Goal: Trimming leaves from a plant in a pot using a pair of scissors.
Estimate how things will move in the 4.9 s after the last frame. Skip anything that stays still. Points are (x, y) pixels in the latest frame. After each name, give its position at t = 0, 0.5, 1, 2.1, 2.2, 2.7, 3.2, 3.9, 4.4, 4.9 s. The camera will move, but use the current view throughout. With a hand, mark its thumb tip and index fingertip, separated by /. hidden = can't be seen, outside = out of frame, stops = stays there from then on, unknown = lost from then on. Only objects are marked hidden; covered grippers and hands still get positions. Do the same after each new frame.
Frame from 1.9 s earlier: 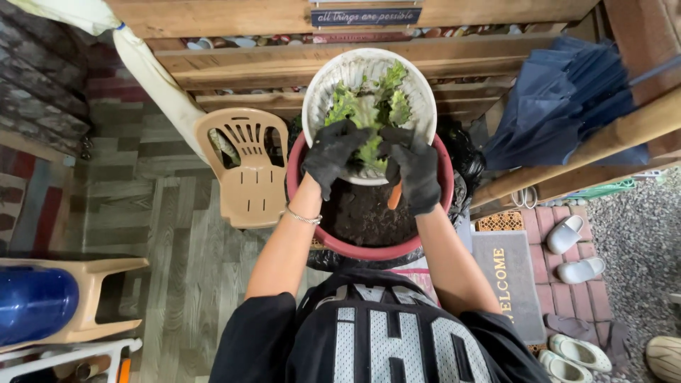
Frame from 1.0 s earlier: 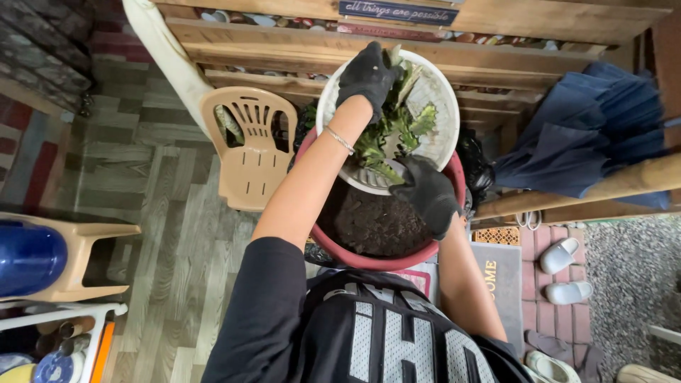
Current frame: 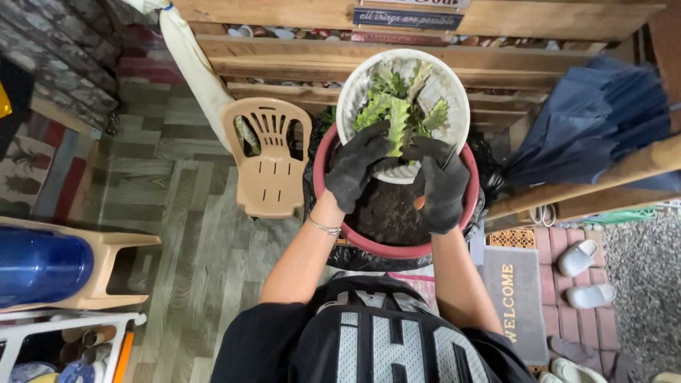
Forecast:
orange-handled knife: (436, 178) (435, 181) (427, 175) (431, 169) (431, 166) (431, 163) (435, 176) (439, 163) (438, 171) (439, 160)
green cactus cutting: (398, 126) (404, 128) (403, 135) (401, 135) (402, 134) (406, 137) (402, 134) (408, 134) stops
left hand: (383, 146)/(389, 129) (392, 155)/(395, 135) (402, 157)/(395, 148) (389, 156)/(390, 143) (389, 155)/(389, 143) (393, 157)/(392, 143) (396, 154)/(390, 142) (397, 154)/(394, 144) stops
right hand: (425, 155)/(417, 142) (422, 161)/(418, 154) (414, 166)/(423, 155) (412, 160)/(410, 154) (412, 159)/(411, 153) (419, 160)/(413, 156) (421, 154)/(414, 152) (417, 151)/(423, 139) (422, 156)/(417, 151) (426, 142)/(433, 140)

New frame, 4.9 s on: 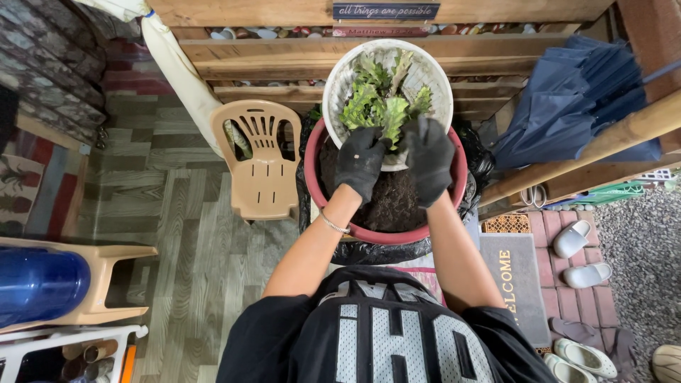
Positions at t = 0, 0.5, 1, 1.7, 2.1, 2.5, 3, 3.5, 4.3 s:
left hand: (386, 142)/(383, 131) (385, 145)/(382, 135) (381, 143)/(381, 132) (383, 141)/(383, 140) (393, 142)/(391, 140) (394, 134)/(393, 121) (391, 134)/(390, 127) stops
right hand: (411, 127)/(417, 124) (408, 133)/(404, 129) (410, 135)/(405, 133) (413, 129)/(411, 129) (411, 125)/(411, 119) (411, 128)/(417, 118) (410, 135)/(407, 130) stops

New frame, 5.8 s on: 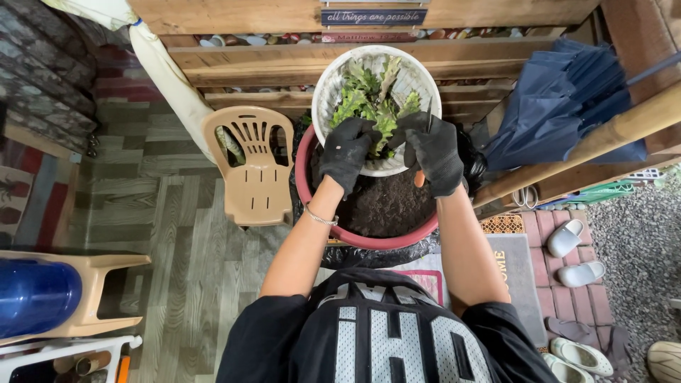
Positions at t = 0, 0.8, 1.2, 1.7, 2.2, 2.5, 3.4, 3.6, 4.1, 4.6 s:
orange-handled knife: (425, 144) (417, 160) (418, 160) (418, 152) (411, 147) (410, 148) (414, 146) (408, 150) (415, 153) (415, 153)
right hand: (408, 132)/(400, 125) (404, 134)/(394, 135) (398, 145)/(393, 143) (405, 134)/(397, 126) (391, 139)/(398, 133) (397, 139)/(397, 133) (397, 136)/(398, 129) (394, 139)/(397, 131) (395, 149)/(390, 144) (400, 149)/(395, 143)

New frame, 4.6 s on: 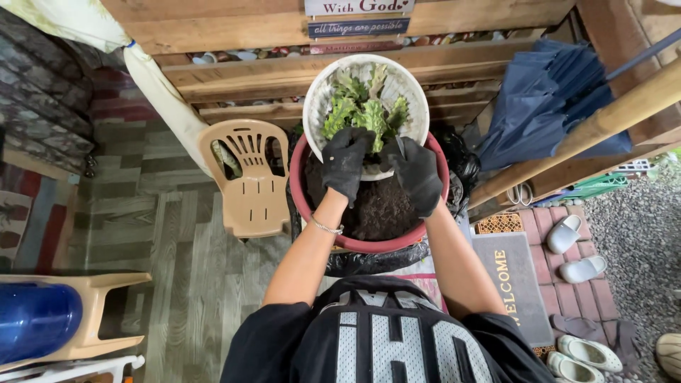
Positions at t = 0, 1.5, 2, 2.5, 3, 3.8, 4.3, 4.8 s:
orange-handled knife: (408, 160) (413, 145) (411, 147) (414, 158) (412, 154) (418, 164) (420, 164) (409, 161)
green cactus cutting: (373, 122) (376, 131) (381, 132) (381, 136) (381, 137) (389, 128) stops
left hand: (366, 139)/(369, 133) (369, 149)/(367, 145) (375, 151)/(371, 148) (368, 145)/(374, 142) (374, 140)/(377, 134) (384, 142)/(379, 122) (379, 141)/(375, 123) (379, 141)/(379, 123)
right hand: (392, 156)/(387, 150) (394, 134)/(402, 128) (394, 138)/(396, 120) (399, 140)/(392, 141) (390, 145)/(390, 139) (401, 151)/(395, 146) (408, 145)/(398, 146) (393, 155)/(397, 150)

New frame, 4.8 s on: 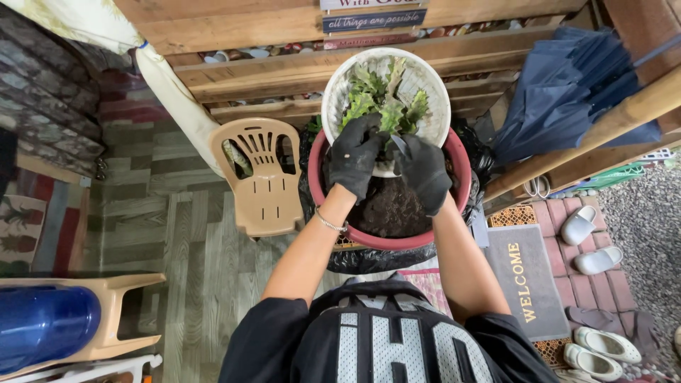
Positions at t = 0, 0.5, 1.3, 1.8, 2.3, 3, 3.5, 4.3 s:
orange-handled knife: (411, 156) (420, 155) (409, 160) (395, 155) (411, 137) (417, 138) (437, 132) hidden
green cactus cutting: (390, 121) (382, 121) (372, 122) (362, 116) (377, 123) (385, 118) (411, 98) (401, 104)
left hand: (379, 136)/(379, 118) (375, 135)/(372, 115) (368, 133)/(365, 114) (358, 133)/(357, 117) (353, 125)/(358, 117) (362, 141)/(364, 139) (350, 134)/(350, 135) (360, 154)/(360, 146)
right hand: (394, 151)/(398, 145) (402, 142)/(396, 137) (392, 147)/(386, 146) (378, 148)/(379, 135) (392, 121)/(386, 120) (395, 124)/(389, 122) (416, 95)/(412, 101) (383, 142)/(394, 147)

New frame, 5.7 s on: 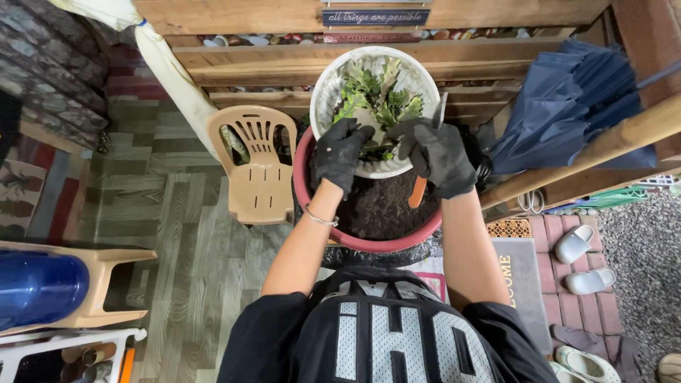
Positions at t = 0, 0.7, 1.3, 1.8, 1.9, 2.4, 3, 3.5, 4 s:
orange-handled knife: (429, 152) (417, 137) (417, 142) (416, 143) (415, 144) (411, 146) (420, 141) (414, 145) (422, 142)
flat gray-green cactus cutting: (369, 126) (387, 136) (387, 136) (388, 134) (387, 134) (387, 131) (392, 136) stops
left hand: (369, 130)/(365, 124) (376, 136)/(377, 133) (373, 133)/(377, 130) (379, 127)/(380, 119) (382, 129)/(381, 122) (379, 129)/(377, 124) (369, 126)/(372, 112) (386, 125)/(381, 124) (368, 116)/(371, 114)
right hand: (416, 125)/(394, 134) (397, 136)/(393, 131) (397, 137)/(397, 132) (394, 137)/(404, 130) (395, 138)/(408, 126) (390, 139)/(401, 126) (400, 135)/(404, 130) (392, 137)/(405, 121) (402, 133)/(400, 130)

